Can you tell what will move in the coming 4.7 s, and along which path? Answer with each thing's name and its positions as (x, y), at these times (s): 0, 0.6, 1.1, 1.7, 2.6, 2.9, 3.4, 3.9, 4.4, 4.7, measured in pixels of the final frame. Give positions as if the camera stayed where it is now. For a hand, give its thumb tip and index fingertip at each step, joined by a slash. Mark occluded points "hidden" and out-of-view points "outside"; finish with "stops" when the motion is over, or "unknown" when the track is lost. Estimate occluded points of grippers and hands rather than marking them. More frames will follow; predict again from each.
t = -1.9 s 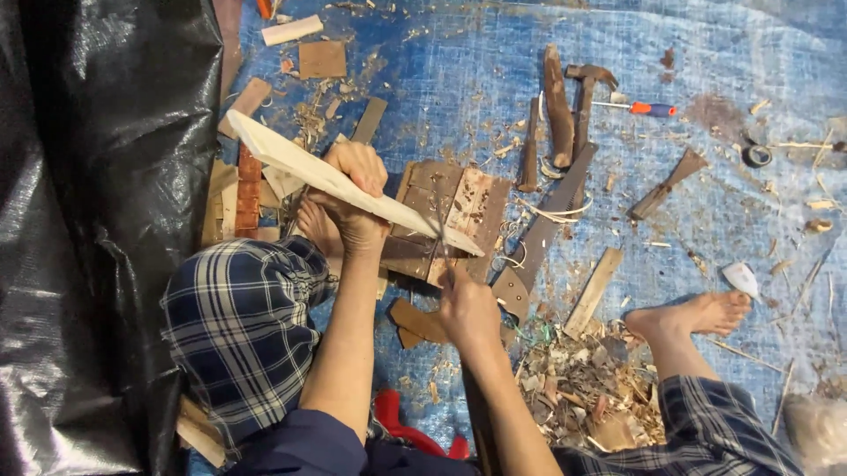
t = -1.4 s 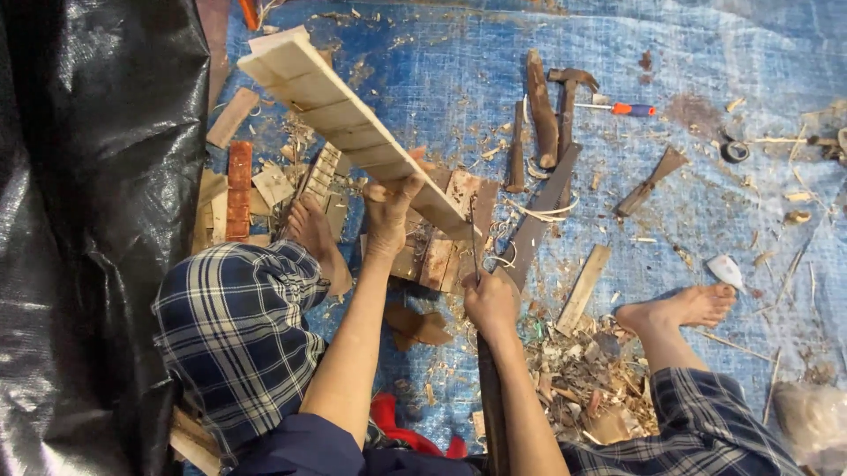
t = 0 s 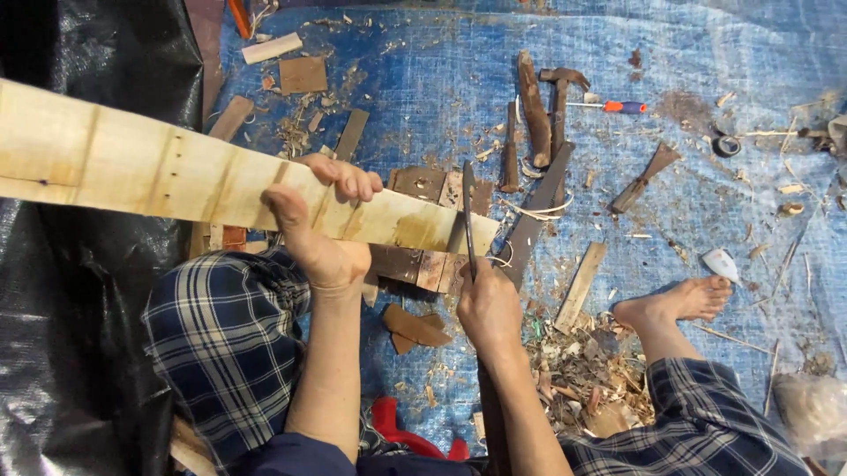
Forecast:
long pale tapered wooden plank: (245, 186) (239, 190) (240, 195) (234, 205) (252, 202) (261, 213) (262, 213) (264, 215) (268, 217) (269, 222)
long-handled curved billhook knife: (472, 259) (474, 258) (466, 261) (462, 261) (546, 249) (547, 247) (540, 249) (548, 247) (534, 251) (523, 249)
left hand: (260, 192)/(329, 180) (273, 200)/(341, 182) (231, 202)/(312, 179) (288, 204)/(349, 190) (186, 209)/(257, 184) (186, 221)/(254, 191) (193, 221)/(264, 191) (194, 228)/(270, 193) (219, 227)/(295, 199) (221, 235)/(299, 203)
right hand: (467, 273)/(464, 276) (467, 272)/(465, 278) (465, 274)/(471, 283) (456, 283)/(454, 281) (534, 263)/(518, 275) (541, 260)/(529, 269) (536, 260)/(517, 271) (541, 259)/(528, 269) (523, 267)/(511, 283) (513, 268)/(505, 281)

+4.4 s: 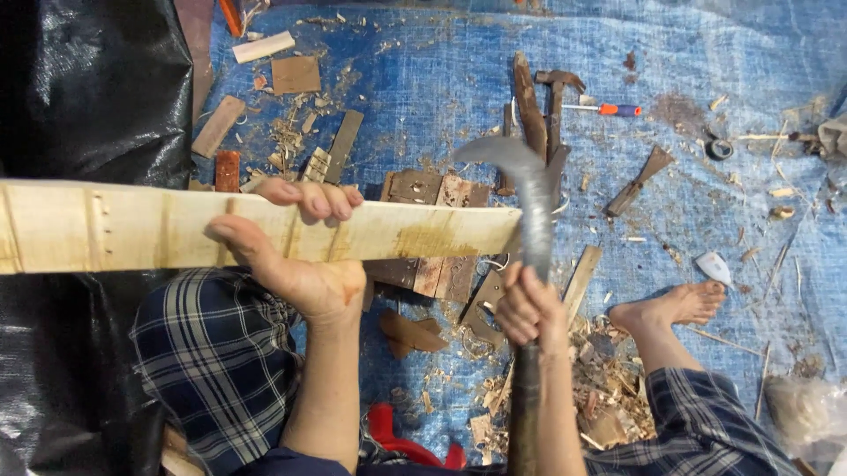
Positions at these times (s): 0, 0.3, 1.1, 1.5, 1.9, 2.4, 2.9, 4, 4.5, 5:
long pale tapered wooden plank: (265, 226) (266, 231) (262, 231) (259, 221) (245, 229) (247, 227) (333, 165) (327, 173) (303, 166) (261, 193)
long-handled curved billhook knife: (536, 254) (525, 251) (533, 249) (508, 261) (468, 266) (506, 254) (483, 264) (475, 272) (463, 265) (445, 266)
left hand: (213, 238)/(293, 206) (215, 246)/(298, 211) (202, 254)/(284, 209) (214, 234)/(300, 196) (273, 253)/(359, 223) (214, 250)/(321, 224) (398, 203)/(426, 181) (370, 185)/(387, 168) (374, 199)/(409, 200) (324, 227)/(377, 212)
right hand: (525, 270)/(513, 286) (514, 270)/(507, 284) (528, 260)/(512, 267) (486, 273)/(478, 274) (473, 290)/(470, 286) (501, 283)/(495, 284) (480, 290)/(469, 293) (458, 287)/(467, 277) (454, 285)/(453, 287) (440, 290)/(436, 290)

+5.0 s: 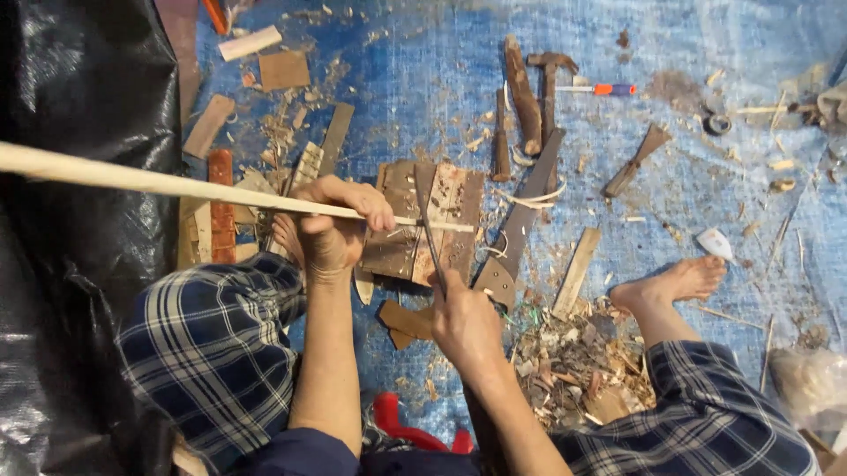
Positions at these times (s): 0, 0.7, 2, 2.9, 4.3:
long pale tapered wooden plank: (245, 197) (243, 231) (244, 212) (233, 207) (325, 206)
long-handled curved billhook knife: (437, 264) (453, 258) (467, 259) (481, 261) (478, 258)
left hand: (308, 229)/(363, 213) (256, 261)/(335, 238) (280, 241)/(369, 213) (202, 242)/(296, 202) (339, 205)/(345, 175)
right hand: (432, 288)/(429, 288) (449, 284)/(442, 282) (467, 284)/(461, 279) (486, 293)/(481, 279) (470, 290)/(462, 277)

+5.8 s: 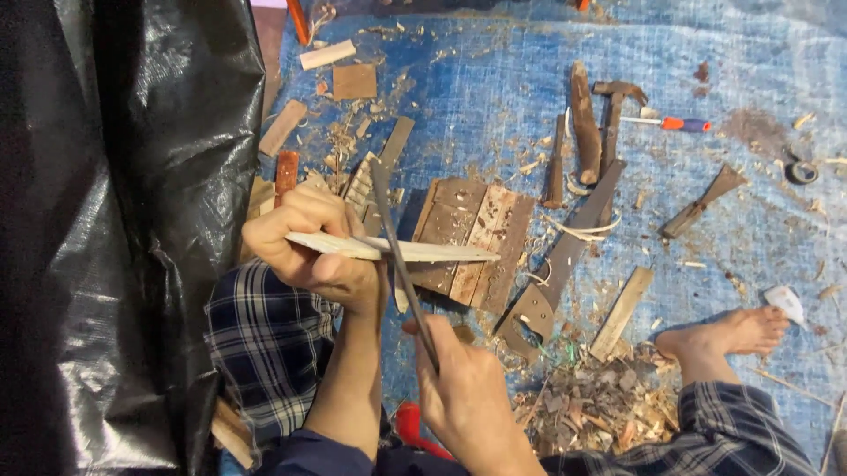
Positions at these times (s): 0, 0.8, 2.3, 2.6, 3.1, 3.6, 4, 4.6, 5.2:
long pale tapered wooden plank: (386, 249) (376, 243) (375, 240) (373, 239) (372, 239) (372, 242) (372, 246) (372, 247) (360, 247)
long-handled curved billhook knife: (416, 311) (426, 295) (411, 305) (411, 307) (408, 317) (401, 322) (418, 313) (416, 303) (420, 301)
left hand: (332, 278)/(311, 226) (311, 264)/(300, 223) (312, 242)/(301, 229) (295, 230)/(293, 226) (299, 228)/(297, 228) (305, 243)/(296, 232) (304, 237)/(300, 234) (308, 247)/(300, 240) (319, 251)/(309, 236)
right hand: (420, 354)/(409, 328) (419, 326)/(419, 312) (418, 357)/(404, 332) (411, 344)/(402, 329) (414, 362)/(396, 332) (406, 367)/(395, 337) (414, 346)/(401, 330) (419, 343)/(408, 322) (417, 337)/(409, 320)

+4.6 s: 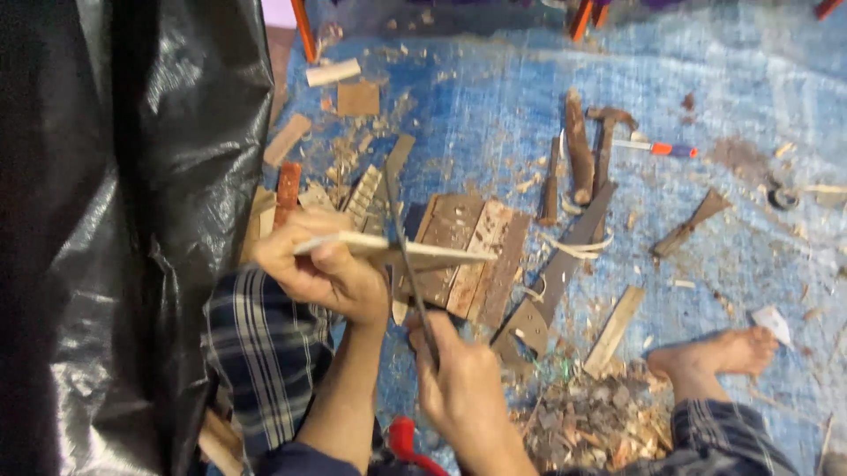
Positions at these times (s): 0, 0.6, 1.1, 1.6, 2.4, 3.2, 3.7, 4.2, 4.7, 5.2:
long pale tapered wooden plank: (384, 247) (372, 247) (384, 221) (391, 200) (395, 166) (392, 196) (381, 207) (379, 204) stops
long-handled curved billhook knife: (421, 307) (425, 304) (507, 282) (511, 281) (500, 280) (465, 274) (448, 276) (449, 276) (455, 269) (463, 264)
left hand: (324, 244)/(314, 239) (335, 248)/(323, 235) (331, 203)/(320, 197) (358, 185)/(355, 168) (426, 183)/(422, 194) (428, 205)/(405, 183) (397, 211)/(386, 202) (403, 215)/(377, 195) (406, 206)/(371, 180) (388, 195)/(414, 206)
right hand: (423, 346)/(413, 325) (422, 340)/(414, 323) (488, 301)/(476, 291) (492, 301)/(478, 291) (484, 302)/(474, 292) (456, 300)/(440, 290) (444, 305)/(436, 290) (444, 299)/(430, 291) (451, 296)/(437, 289) (455, 290)/(441, 287)

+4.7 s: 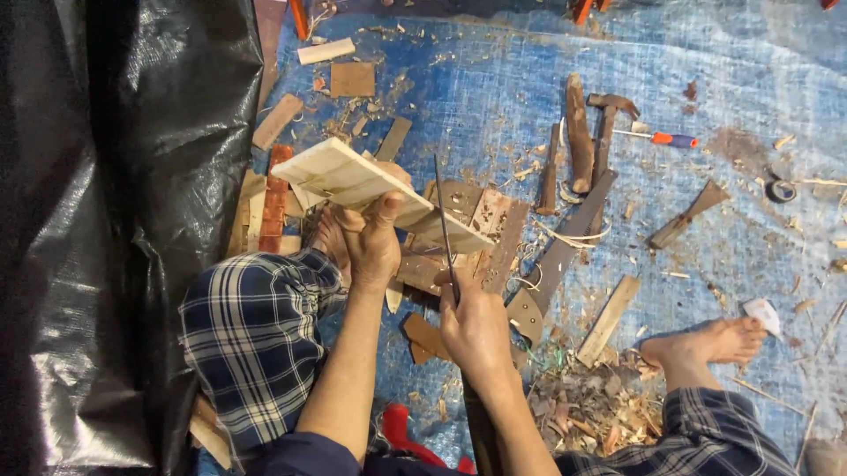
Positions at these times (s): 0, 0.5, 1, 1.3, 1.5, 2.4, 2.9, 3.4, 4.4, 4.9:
long-handled curved billhook knife: (451, 267) (459, 262) (459, 264) (457, 268) (450, 267) (455, 266) (460, 261) (467, 265) (458, 273) (467, 282)
left hand: (402, 201)/(367, 174) (387, 190)/(412, 202) (381, 192)/(405, 208) (385, 198)/(408, 204) (387, 197)/(413, 189) (377, 202)/(407, 201) (376, 197)/(409, 199) (381, 198)/(416, 197) (400, 211)/(422, 207) (408, 209)/(424, 213)
right hand: (446, 294)/(433, 287) (451, 288)/(436, 285) (451, 292)/(436, 288) (445, 290)/(436, 277) (431, 288)/(433, 272) (443, 283)/(435, 290) (450, 280)/(445, 285) (460, 283)/(451, 286) (448, 298)/(441, 296) (451, 303)/(443, 300)

